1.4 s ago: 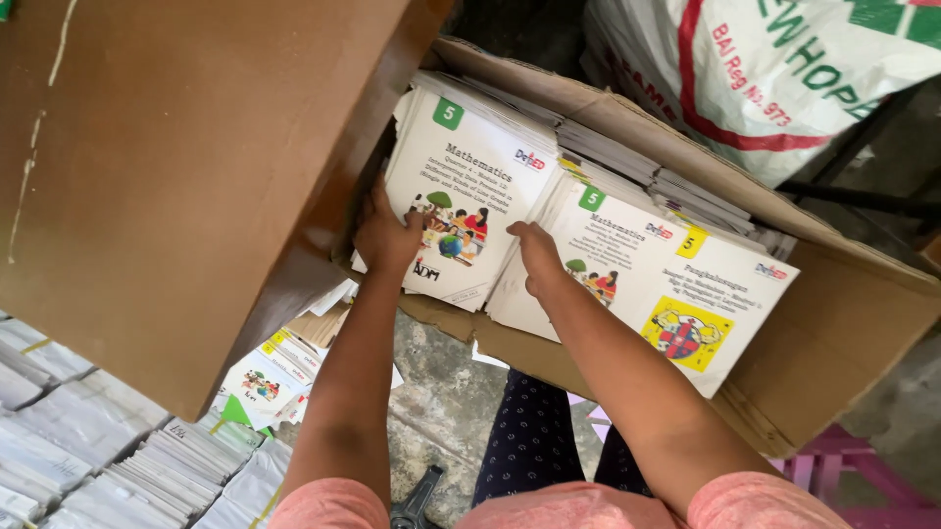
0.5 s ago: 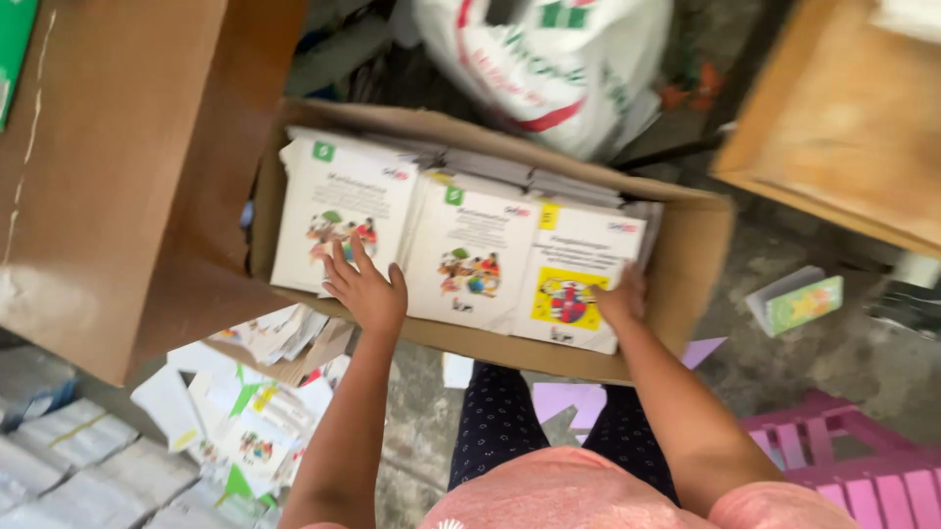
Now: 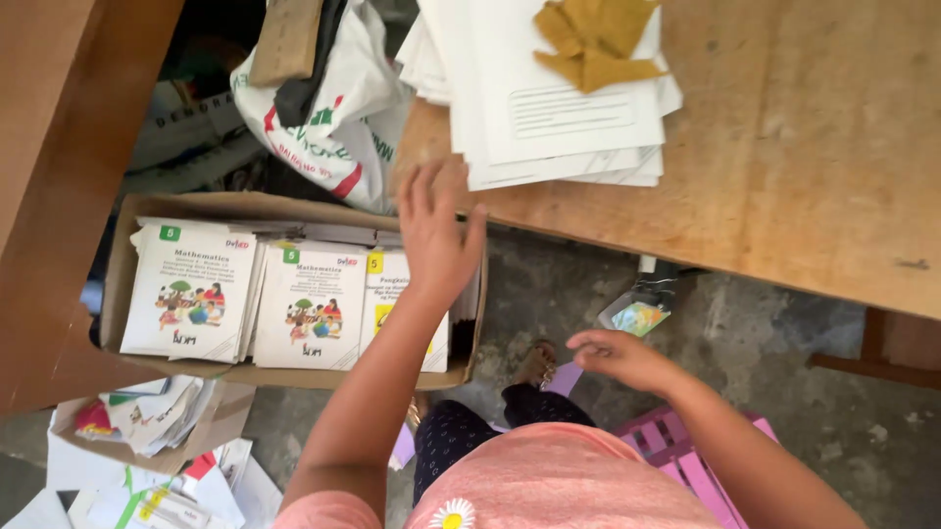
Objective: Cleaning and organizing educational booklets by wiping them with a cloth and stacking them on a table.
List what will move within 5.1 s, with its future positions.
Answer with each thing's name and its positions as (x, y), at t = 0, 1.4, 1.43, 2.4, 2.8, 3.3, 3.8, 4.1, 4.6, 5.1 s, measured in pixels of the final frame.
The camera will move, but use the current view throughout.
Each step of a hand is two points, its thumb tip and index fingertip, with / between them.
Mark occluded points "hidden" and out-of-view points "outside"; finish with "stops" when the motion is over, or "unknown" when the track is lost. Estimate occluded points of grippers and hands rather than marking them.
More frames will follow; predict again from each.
yellow cloth: (595, 41) (698, 6) outside outside (646, 10) (567, 44) (535, 5) (522, 11) (554, 56) (591, 42)
English booklet with blue tab: (566, 51) (566, 51) (566, 51) (593, 55) (605, 57) (585, 77) (583, 88) (589, 74) (592, 67) (588, 65)
left hand: (480, 206)/(460, 167) (556, 157)/(547, 115) (559, 151)/(547, 109) unknown
right hand: (574, 360)/(563, 341) (678, 43)/(673, 46) (715, 30)/(711, 28) outside (634, 58)/(628, 44) (540, 99)/(527, 63) (513, 53)/(497, 25) (505, 53)/(488, 26) (538, 92)/(534, 45) (564, 94)/(557, 68)

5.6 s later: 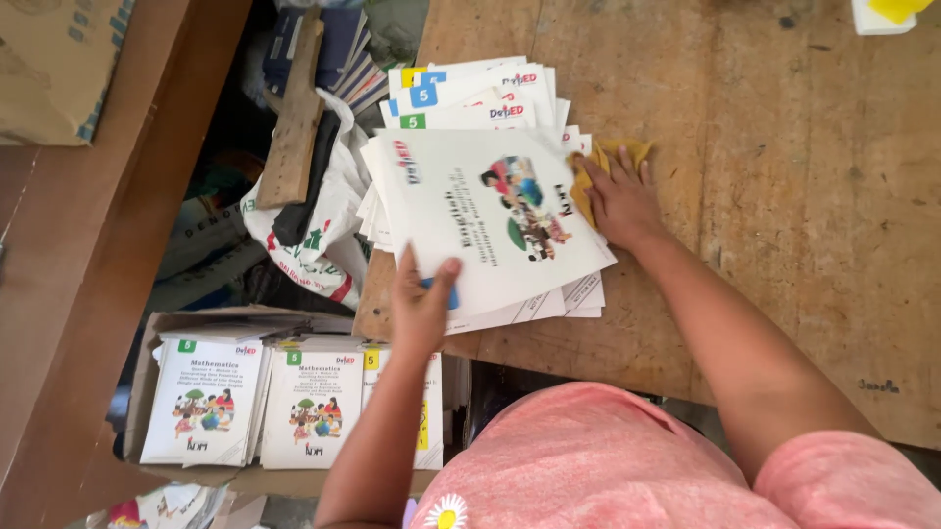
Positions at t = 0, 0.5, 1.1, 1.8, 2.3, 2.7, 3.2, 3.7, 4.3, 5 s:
yellow cloth: (606, 168) (785, 193) outside outside outside (529, 99) (552, 165) (552, 165) (441, 200) (434, 96)
English booklet with blue tab: (490, 217) (401, 157) (455, 145) (368, 159) (337, 184) (424, 231) (587, 240) (795, 272) (783, 264) (783, 264)
left hand: (446, 251)/(419, 229) (351, 224)/(317, 186) (395, 209)/(358, 158) (315, 231)/(271, 179) (266, 274)/(213, 219) (337, 286)/(329, 258) (537, 215)/(544, 196) (469, 209)/(444, 185) (440, 273)/(393, 258) (429, 274)/(413, 267)
right hand: (586, 181)/(581, 154) (737, 216)/(744, 240) outside outside outside (531, 106)/(531, 86) (672, 252)/(651, 215) (864, 279)/(896, 255) (449, 231)/(427, 203) (453, 132)/(437, 124)

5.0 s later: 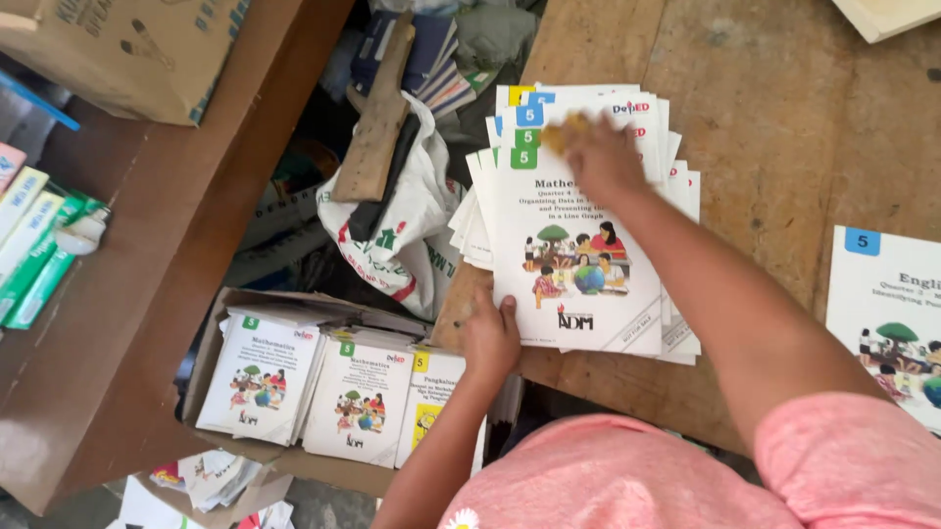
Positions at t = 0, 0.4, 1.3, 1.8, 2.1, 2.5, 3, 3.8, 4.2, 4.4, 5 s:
yellow cloth: (566, 135) (590, 263) (520, 214) (501, 198) (549, 200) (770, 218) (585, 254) (518, 159) (594, 146) (522, 283) (621, 178)
Mathematics Module 11 booklet: (576, 242) (576, 242) (570, 233) (573, 239) (572, 236) (566, 195) (582, 224) (585, 220) (586, 229) (583, 226) (476, 175)
left hand: (509, 302)/(492, 290) (499, 292)/(488, 292) (525, 296)/(487, 252) (521, 295)/(491, 253) (517, 297)/(491, 261) (498, 274)/(493, 193) (561, 322)/(566, 297) (546, 331)/(553, 306) (532, 324)/(530, 314) (532, 329)/(527, 322) (370, 251)/(357, 273)
right hand: (558, 164)/(540, 153) (605, 281)/(584, 267) (521, 238)/(507, 210) (503, 214)/(488, 191) (545, 217)/(527, 209) (778, 213)/(767, 212) (628, 261)/(618, 229) (524, 180)/(522, 166) (577, 182)/(571, 156) (530, 316)/(518, 296) (657, 200)/(644, 167)

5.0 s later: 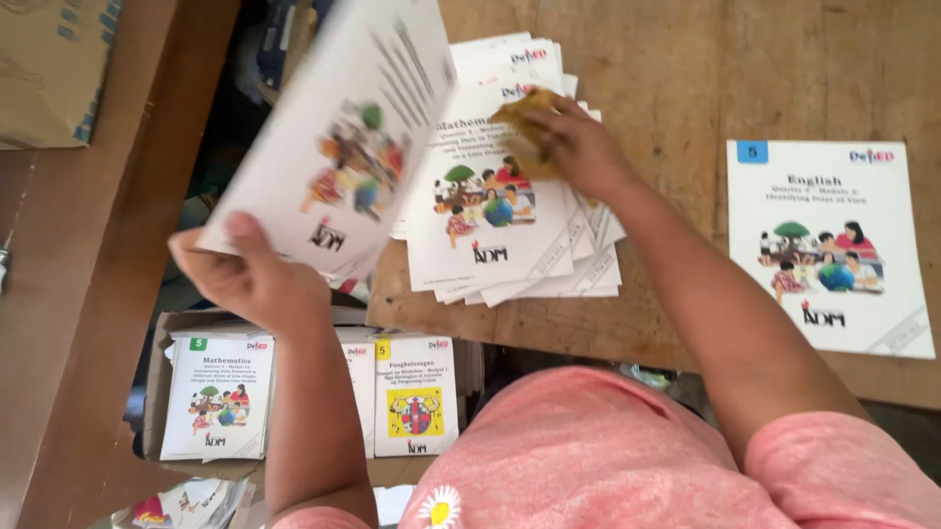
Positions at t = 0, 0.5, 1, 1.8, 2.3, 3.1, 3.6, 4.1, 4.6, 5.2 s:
yellow cloth: (526, 125) (483, 165) (483, 165) (483, 165) (494, 170) (404, 170) (467, 241) (422, 236) (578, 80) (700, 48)
Mathematics Module 11 booklet: (346, 132) (641, 127) (807, 243) (790, 212) (800, 218) stops
Mathematics Module 11 booklet: (488, 188) (488, 188) (488, 188) (488, 188) (488, 188) (488, 188) (488, 188) (488, 188) (457, 193) (444, 119)
left hand: (236, 224)/(239, 252) (521, 220)/(501, 190) (706, 330)/(712, 307) (698, 268)/(690, 245) (434, 272)/(394, 266) (423, 272)/(416, 264) (408, 274)/(411, 264) (402, 268)/(406, 259) (424, 276)/(417, 269) (466, 243)/(477, 225)
right hand: (556, 138)/(539, 107) (704, 201)/(732, 146) (899, 294)/(910, 257) (860, 248)/(889, 216) (511, 191)/(505, 128) (381, 192)/(381, 168) (455, 266)/(434, 236) (403, 266)/(383, 230) (591, 61)/(586, 59) (721, 33)/(693, 36)

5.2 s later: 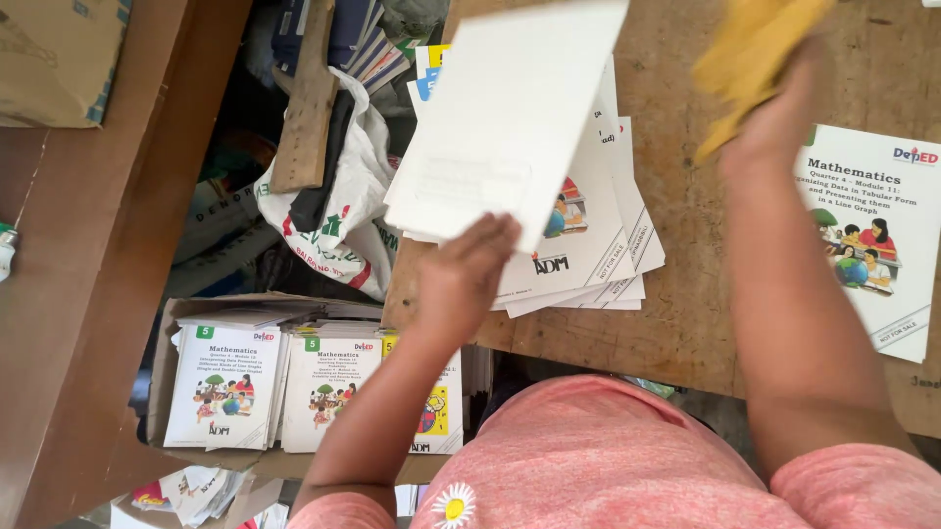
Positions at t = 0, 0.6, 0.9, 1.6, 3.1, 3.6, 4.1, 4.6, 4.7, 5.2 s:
yellow cloth: (753, 56) (475, 137) (468, 91) (619, 95) (550, 172) (550, 172) (465, 219) (450, 150) (500, 79) (548, 101)
Mathematics Module 11 booklet: (507, 125) (506, 177) (503, 176) (502, 173) (835, 231) stops
left hand: (500, 248)/(515, 230) (519, 292)/(525, 287) (520, 291)/(522, 284) (465, 276)/(473, 273) (737, 317)/(717, 303) (529, 269)/(506, 250) (470, 265)/(439, 257) (478, 266)/(449, 261) stops
right hand: (782, 43)/(751, 43) (468, 205)/(457, 158) (463, 159)/(449, 120) (615, 107)/(619, 80) (917, 262)/outside (774, 195)/(810, 142) (463, 252)/(440, 225) (456, 183)/(438, 168) (484, 117)/(479, 108) (537, 144)/(517, 109)

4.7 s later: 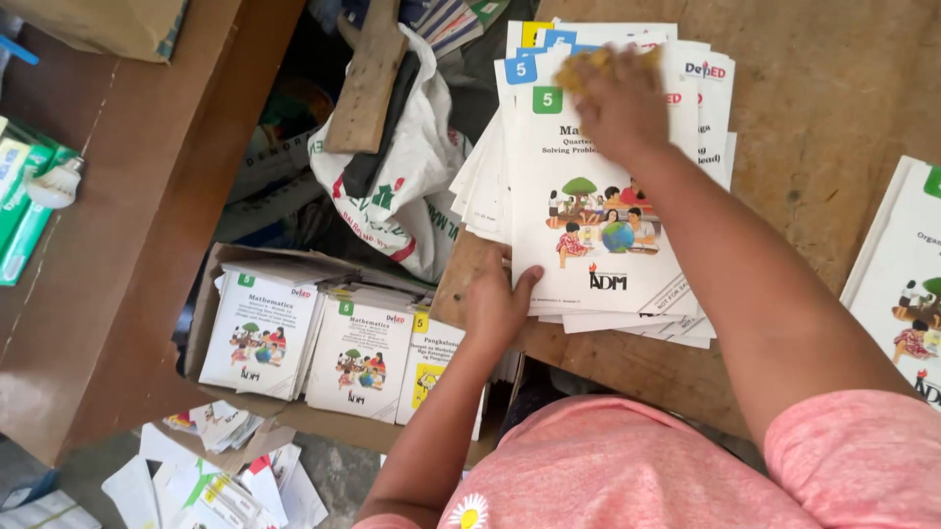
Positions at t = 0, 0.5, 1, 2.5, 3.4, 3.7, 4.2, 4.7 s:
yellow cloth: (595, 68) (650, 104) (719, 196) (663, 100) (655, 195) (813, 102) (741, 158) (669, 213)
Mathematics Module 17 booklet: (603, 198) (603, 198) (614, 206) (606, 190) (609, 198) (610, 188) (640, 185) outside
left hand: (539, 271)/(510, 257) (534, 271)/(513, 261) (507, 264)/(509, 257) (588, 312)/(599, 302) (591, 316)/(586, 311) (513, 270)/(520, 255) (486, 221)/(470, 188) (795, 338)/(797, 281)
right hand: (572, 109)/(567, 98) (629, 151)/(615, 109) (704, 232)/(710, 220) (630, 146)/(634, 113) (628, 236)/(623, 203) (810, 121)/(821, 89) (712, 256)/(739, 208) outside

